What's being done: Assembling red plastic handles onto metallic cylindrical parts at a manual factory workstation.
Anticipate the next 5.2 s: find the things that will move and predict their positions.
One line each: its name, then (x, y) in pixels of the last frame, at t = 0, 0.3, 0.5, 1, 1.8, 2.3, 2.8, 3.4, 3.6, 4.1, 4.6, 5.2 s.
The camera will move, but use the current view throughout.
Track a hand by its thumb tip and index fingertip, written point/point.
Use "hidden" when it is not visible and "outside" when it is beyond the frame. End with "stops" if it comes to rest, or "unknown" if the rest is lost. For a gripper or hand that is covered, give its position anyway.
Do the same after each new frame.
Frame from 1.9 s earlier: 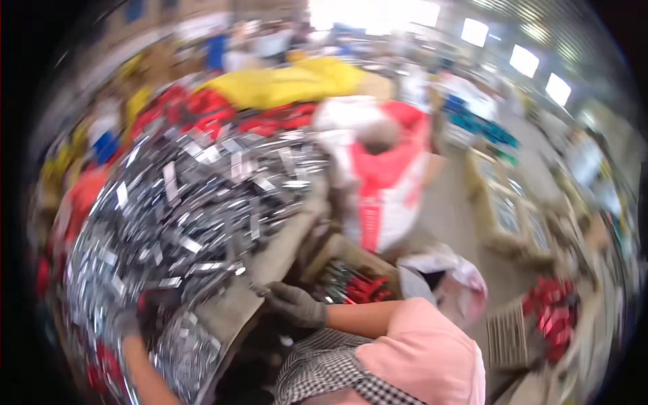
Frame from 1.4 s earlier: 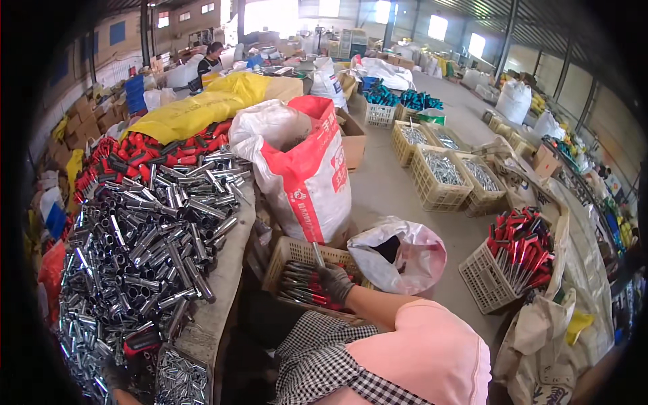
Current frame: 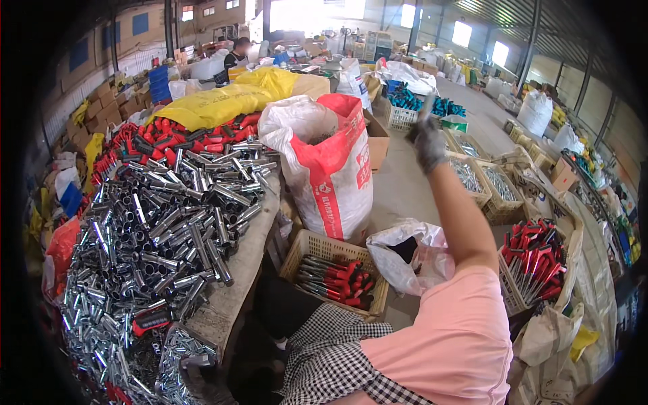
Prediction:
slim steel rod: (426, 107) (284, 269) (266, 342) (267, 349) (257, 352) (245, 360) (232, 358) (233, 323) (236, 316) (238, 339) (222, 351) (235, 359)
short steel sleeve: (197, 360) (206, 356) (231, 352) (248, 356) (230, 357) (231, 368) (216, 376) (211, 339) (215, 332) (228, 352) (212, 364) (225, 382)
left hand: (199, 372)/(184, 363) (218, 360)/(195, 354) (230, 360)/(212, 351) (260, 354)/(253, 346) (229, 356)/(227, 350) (245, 365)/(235, 365) (224, 371)/(221, 375) (219, 339)/(214, 341) (221, 333)/(218, 339) (219, 359)/(220, 363) outside (235, 393)/(213, 380)
right hand: (416, 122)/(413, 119) (306, 273)/(299, 266) (284, 337)/(271, 329) (282, 366)/(254, 343) (272, 360)/(256, 350) (262, 363)/(239, 355) (244, 362)/(220, 359) (244, 327)/(226, 319) (246, 323)/(229, 315) (246, 340)/(234, 335) (229, 352)/(224, 345) (244, 357)/(227, 355)

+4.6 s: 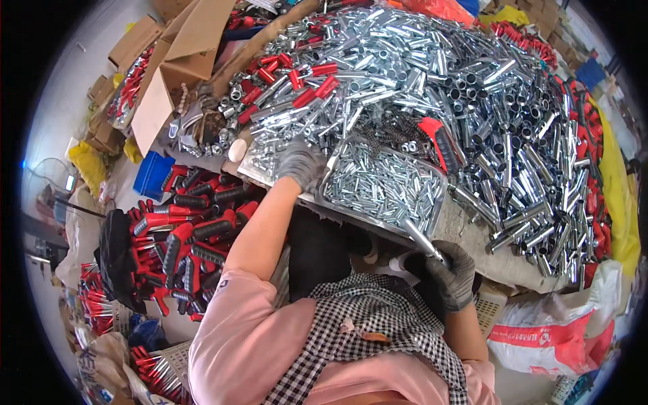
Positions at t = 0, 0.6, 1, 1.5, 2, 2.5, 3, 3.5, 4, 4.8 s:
slim steel rod: (429, 248) (424, 268) (433, 280) (488, 273) (454, 274) (402, 285) (404, 257) (425, 262) hidden hidden
short steel sleeve: (412, 230) (395, 250) (422, 274) (481, 254) (438, 254) hidden hidden hidden hidden hidden
long chrome outer tube: (474, 204) (474, 204) (474, 204) (482, 208) (412, 231) (367, 270) (381, 243) (401, 239) (395, 270) (399, 282)
left hand: (323, 158)/(305, 144) (379, 259)/(398, 237) (406, 279)/(426, 262) (466, 202)/(473, 192) (395, 220)/(404, 208) (368, 248)/(364, 257) (386, 222)/(392, 214) (377, 173)/(387, 163) (394, 243)/(392, 247) (383, 286)/(385, 273)
right hand: (432, 262)/(434, 248) (425, 278)/(431, 261) (410, 295)/(430, 248) (482, 283)/(489, 272) (447, 286)/(457, 268) (385, 302)/(400, 268) (391, 270)/(398, 250) (410, 263)/(417, 243) (391, 297)/(416, 254) (395, 291)/(408, 268)

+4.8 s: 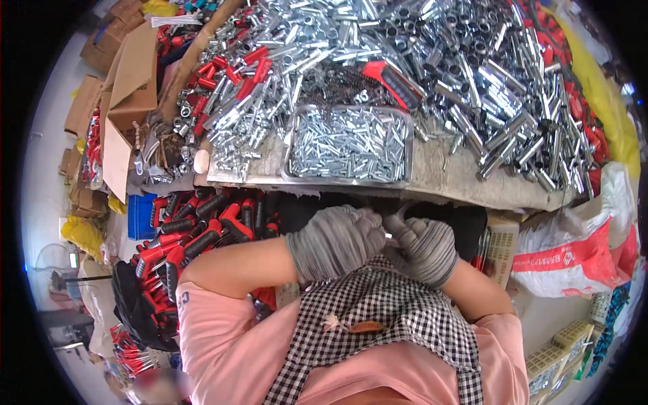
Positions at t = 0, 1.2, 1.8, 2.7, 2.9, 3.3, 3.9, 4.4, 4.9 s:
long chrome outer tube: (388, 239) (385, 161) (350, 199) (309, 246) (298, 246) (310, 263) (355, 280) (363, 279) (375, 250)
red cylindrical sleeve: (262, 69) (263, 59) (306, 167) (316, 189) (309, 193) (331, 201) (372, 221) (379, 228) (399, 204)
left hand: (370, 248)/(368, 235) (268, 72)/(255, 57) (302, 186)/(310, 147) (301, 183)/(342, 173) (302, 198)/(352, 195) (330, 223)/(369, 224) (379, 245)/(387, 238) (384, 247)/(393, 244) (392, 241)/(403, 236)
right hand: (386, 251)/(391, 222) (411, 203)/(400, 186) (386, 238)/(372, 212) (368, 71)/(364, 53) (372, 67)/(373, 59) (339, 116)/(328, 115) (383, 170)/(377, 162) (397, 200)/(396, 184) (427, 156)/(425, 139)

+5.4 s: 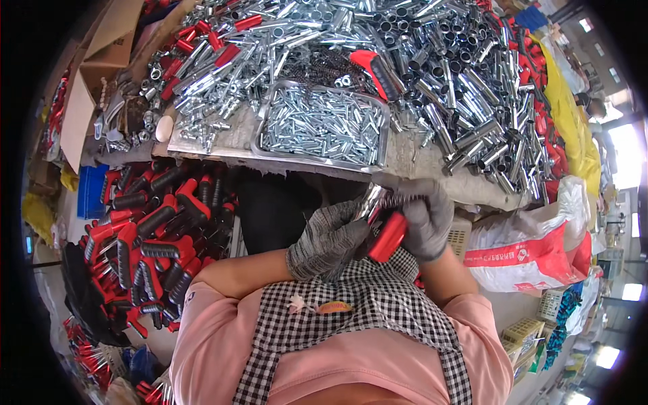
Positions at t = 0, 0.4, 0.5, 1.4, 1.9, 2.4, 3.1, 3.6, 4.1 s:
red cylindrical sleeve: (388, 237) (387, 237) (388, 237) (382, 237) (407, 180) (391, 190) (356, 202) (339, 194) (322, 176)
dark coil spring: (402, 198) (393, 198) (393, 199) (397, 202) (413, 129) hidden hidden hidden (348, 154)
left hand: (368, 227)/(378, 213) (369, 233)/(382, 215) (370, 234)/(381, 215) (366, 228)/(378, 218) (371, 226)/(381, 225) (370, 222)/(375, 229) (355, 220)/(357, 202) (342, 214)/(336, 191) (331, 192)/(326, 172)
right hand: (420, 208)/(405, 186) (413, 210)/(401, 193) (415, 211)/(403, 194) (407, 213)/(395, 194) (429, 135)/(422, 123) (414, 150)/(415, 139) (372, 180)/(371, 164) (379, 194)/(374, 169) (346, 167)/(338, 146)

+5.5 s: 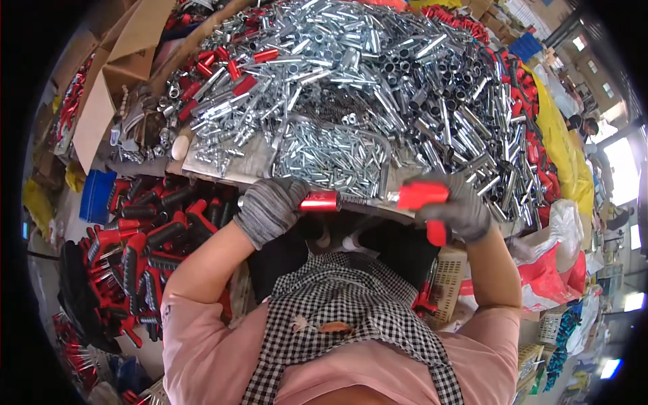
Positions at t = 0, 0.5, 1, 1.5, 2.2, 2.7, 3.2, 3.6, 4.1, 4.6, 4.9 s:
red and black pistol-grip handle: (429, 205) (414, 254) (399, 257) (392, 256) (405, 236) (373, 256) (318, 266) (287, 275) hidden hidden hidden
long chrome outer tube: (265, 201) (279, 203) (296, 205) hidden hidden hidden (302, 164) (330, 239) (333, 242) (312, 235) (297, 223)
red cylindrical sleeve: (318, 200) (350, 266) (353, 225) (345, 248) (353, 244) (337, 216) (306, 221) hidden hidden hidden hidden
left hand: (298, 209)/(303, 190) (333, 283)/(335, 264) (328, 221)/(334, 203) (325, 258)/(323, 239) (335, 260)/(340, 244) (329, 196)/(323, 189) (284, 140)/(315, 149) (335, 255)/(338, 252) (340, 256)/(350, 223) (323, 248)/(334, 212) (305, 240)/(310, 201)
right hand: (426, 208)/(412, 179) (403, 268)/(386, 261) (394, 241)/(366, 242) (382, 265)/(373, 255) (400, 243)/(384, 228) (372, 256)/(357, 236) (328, 285)/(313, 234) (387, 160)/(391, 150) (346, 240)/(335, 224) (318, 239)/(305, 221) (302, 229)/(293, 206)

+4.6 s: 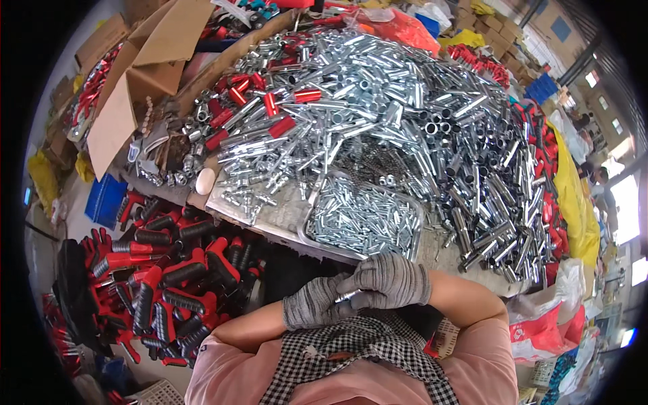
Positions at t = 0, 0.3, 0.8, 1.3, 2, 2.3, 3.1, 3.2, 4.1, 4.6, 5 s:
red and black pistol-grip handle: hidden hidden hidden hidden hidden hidden hidden hidden (403, 322) (394, 314) (382, 315)
long chrome outer tube: (344, 298) (331, 285) (326, 282) (318, 278) (346, 298) (352, 307) (362, 312) (361, 311) (341, 291) hidden hidden
steel nozzle tip: hidden hidden hidden hidden hidden hidden (385, 312) (384, 303) (311, 272) hidden hidden
left hand: (354, 311)/(368, 278) (339, 303)/(345, 263) (327, 293)/(334, 265) (324, 289)/(324, 270) (357, 310)/(361, 293) (361, 318)/(368, 301) (366, 328)/(368, 308) (367, 325)/(369, 306) (333, 274)/(337, 275) (390, 295)/(398, 300) (386, 295)/(389, 294)
right hand: (354, 308)/(343, 289) (338, 295)/(331, 273) (334, 294)/(324, 272) (227, 169)/(226, 162) (366, 300)/(353, 298) (362, 315)/(358, 288) (392, 307)/(389, 274) (389, 326)/(385, 290) (395, 337)/(390, 310) (394, 308)/(387, 304) (386, 283)/(380, 281)

